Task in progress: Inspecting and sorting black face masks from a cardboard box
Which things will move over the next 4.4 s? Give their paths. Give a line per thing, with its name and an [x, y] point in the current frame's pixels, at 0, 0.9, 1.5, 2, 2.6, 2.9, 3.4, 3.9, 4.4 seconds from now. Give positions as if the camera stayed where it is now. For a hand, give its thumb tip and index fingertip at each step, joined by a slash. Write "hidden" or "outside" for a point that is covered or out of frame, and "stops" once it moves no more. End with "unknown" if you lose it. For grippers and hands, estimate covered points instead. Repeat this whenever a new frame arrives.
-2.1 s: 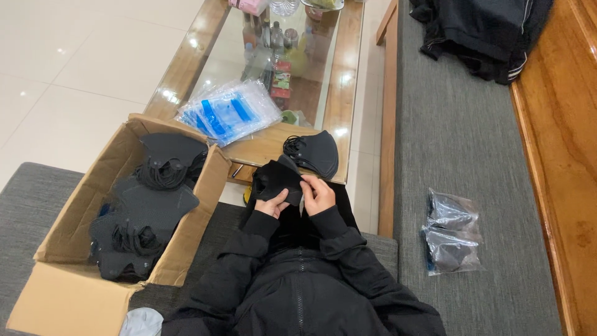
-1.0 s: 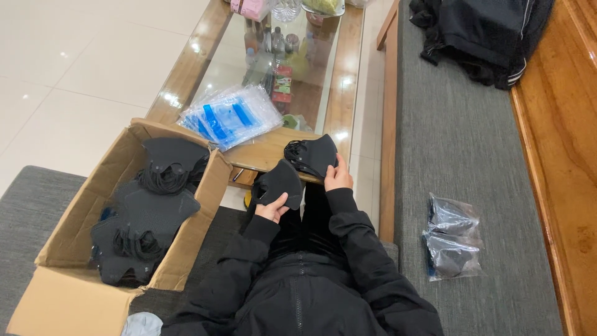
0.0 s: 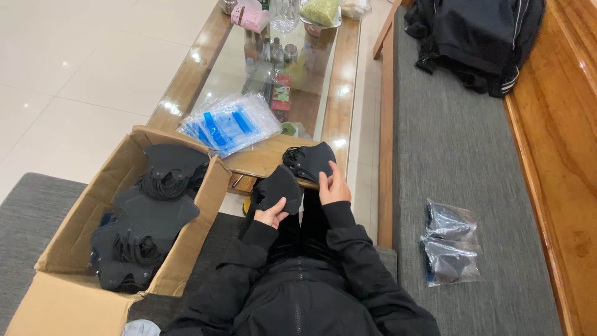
black face mask: hidden hidden hidden hidden [283, 187] [280, 184] [283, 184] [313, 161] [313, 162]
left hand: [285, 196]/[278, 193] [295, 202]/[285, 198] [299, 205]/[290, 202] [297, 207]/[290, 203] [288, 196]/[276, 191] [285, 197]/[277, 194] [285, 200]/[280, 198] [287, 199]/[280, 195] [285, 200]/[277, 200]
right hand: [323, 173]/[330, 163] [301, 188]/[307, 169] [301, 187]/[302, 169] [299, 185]/[299, 181] [293, 194]/[295, 188] [292, 198]/[294, 193] [301, 184]/[299, 179] [327, 171]/[328, 169] [327, 173]/[339, 164]

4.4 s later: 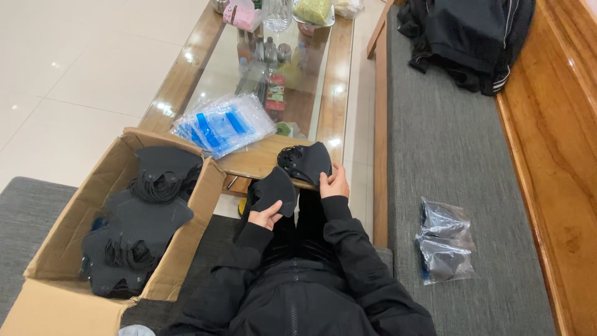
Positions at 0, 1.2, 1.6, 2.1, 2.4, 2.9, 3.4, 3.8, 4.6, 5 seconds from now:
black face mask: hidden hidden hidden hidden hidden hidden [276, 186] [277, 183] [309, 160] [301, 151]
left hand: [280, 200]/[272, 201] [284, 201]/[277, 196] [288, 201]/[281, 195] [293, 207]/[287, 203] [295, 207]/[289, 204] [292, 204]/[285, 200] [279, 199]/[274, 195] [284, 199]/[274, 194] [282, 201]/[270, 200] [282, 202]/[272, 200]
right hand: [322, 173]/[334, 163] [286, 196]/[297, 172] [292, 197]/[297, 173] [295, 186]/[294, 169] [294, 184]/[294, 181] [291, 187]/[292, 184] [286, 198]/[288, 193] [293, 194]/[293, 190] [322, 173]/[324, 169] [315, 167]/[318, 158]

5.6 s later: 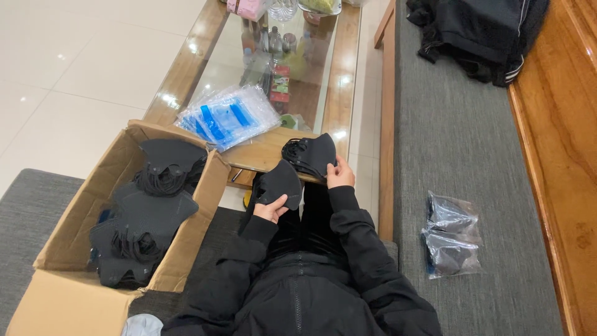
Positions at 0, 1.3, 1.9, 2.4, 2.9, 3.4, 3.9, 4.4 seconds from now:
black face mask: hidden hidden hidden hidden hidden [280, 177] [282, 177] [311, 151]
left hand: [286, 195]/[278, 190] [286, 190]/[281, 187] [293, 195]/[285, 186] [296, 200]/[290, 194] [297, 200]/[291, 194] [284, 190]/[277, 186] [288, 191]/[280, 188] [284, 194]/[280, 192]
right hand: [330, 164]/[337, 155] [300, 181]/[303, 163] [297, 188]/[305, 167] [298, 179]/[299, 164] [293, 180]/[292, 177] [288, 190]/[290, 185] [294, 185]/[294, 180] [324, 165]/[328, 159]

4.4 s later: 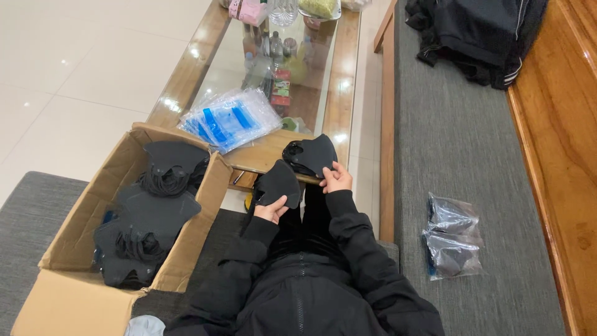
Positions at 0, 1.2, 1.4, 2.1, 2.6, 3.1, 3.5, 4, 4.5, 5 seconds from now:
left hand: [286, 198]/[282, 195] [288, 197]/[282, 195] [288, 198]/[281, 194] [293, 197]/[288, 194] [299, 201]/[293, 195] [298, 203]/[291, 199] [299, 204]/[290, 200] [298, 204]/[290, 199] [286, 193]/[280, 191] [289, 197]/[270, 193]
right hand: [325, 168]/[330, 163] [325, 170]/[330, 158] [325, 169]/[330, 158] [299, 189]/[302, 176] [299, 186]/[307, 166] [300, 180]/[299, 169] [298, 179]/[297, 172] [296, 182]/[297, 178] [289, 195]/[291, 190] [304, 180]/[306, 175]

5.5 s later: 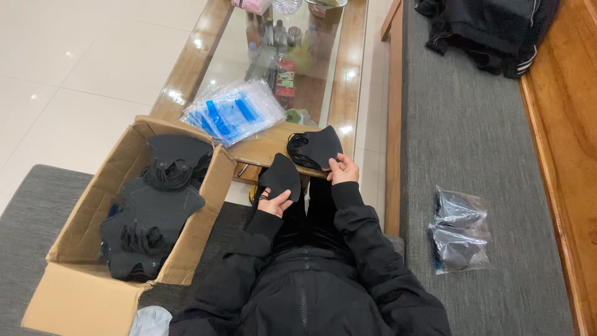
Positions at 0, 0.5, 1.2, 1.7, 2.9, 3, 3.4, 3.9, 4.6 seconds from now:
black face mask: hidden hidden hidden hidden hidden hidden [286, 172] [286, 171] [315, 149]
left hand: [291, 189]/[273, 186] [291, 191]/[272, 187] [294, 193]/[274, 189] [298, 193]/[288, 189] [295, 190]/[293, 191] [295, 190]/[293, 192] [292, 187]/[290, 186] [290, 188]/[285, 188] [286, 191]/[281, 191]
right hand: [331, 159]/[336, 155] [335, 162]/[339, 149] [331, 162]/[336, 149] [303, 182]/[306, 168] [298, 185]/[300, 165] [299, 186]/[297, 165] [292, 192]/[290, 186] [306, 171]/[307, 165] [330, 160]/[335, 157]

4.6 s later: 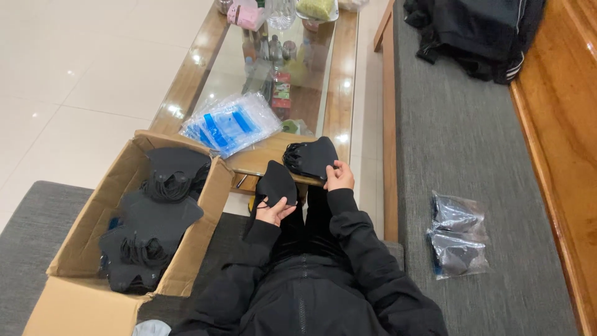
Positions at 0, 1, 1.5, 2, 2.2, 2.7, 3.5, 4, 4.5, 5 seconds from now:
handful of black face masks: [277, 185] [283, 184] [285, 181] [285, 183] [282, 191] [282, 192] [313, 156] hidden hidden hidden
left hand: [286, 198]/[281, 198] [290, 197]/[285, 196] [294, 197]/[289, 195] [293, 193]/[283, 192] [296, 197]/[288, 196] [292, 196]/[286, 198] [291, 201]/[291, 192] [291, 200]/[291, 192] [291, 193]/[292, 186] [308, 158]/[300, 125]
right hand: [329, 167]/[333, 164] [329, 165]/[331, 157] [295, 198]/[298, 187] [301, 198]/[299, 193] [302, 197]/[300, 192] [300, 195]/[298, 191] [328, 167]/[332, 166] [322, 164]/[343, 154] [316, 167]/[333, 161] [315, 163]/[327, 155]

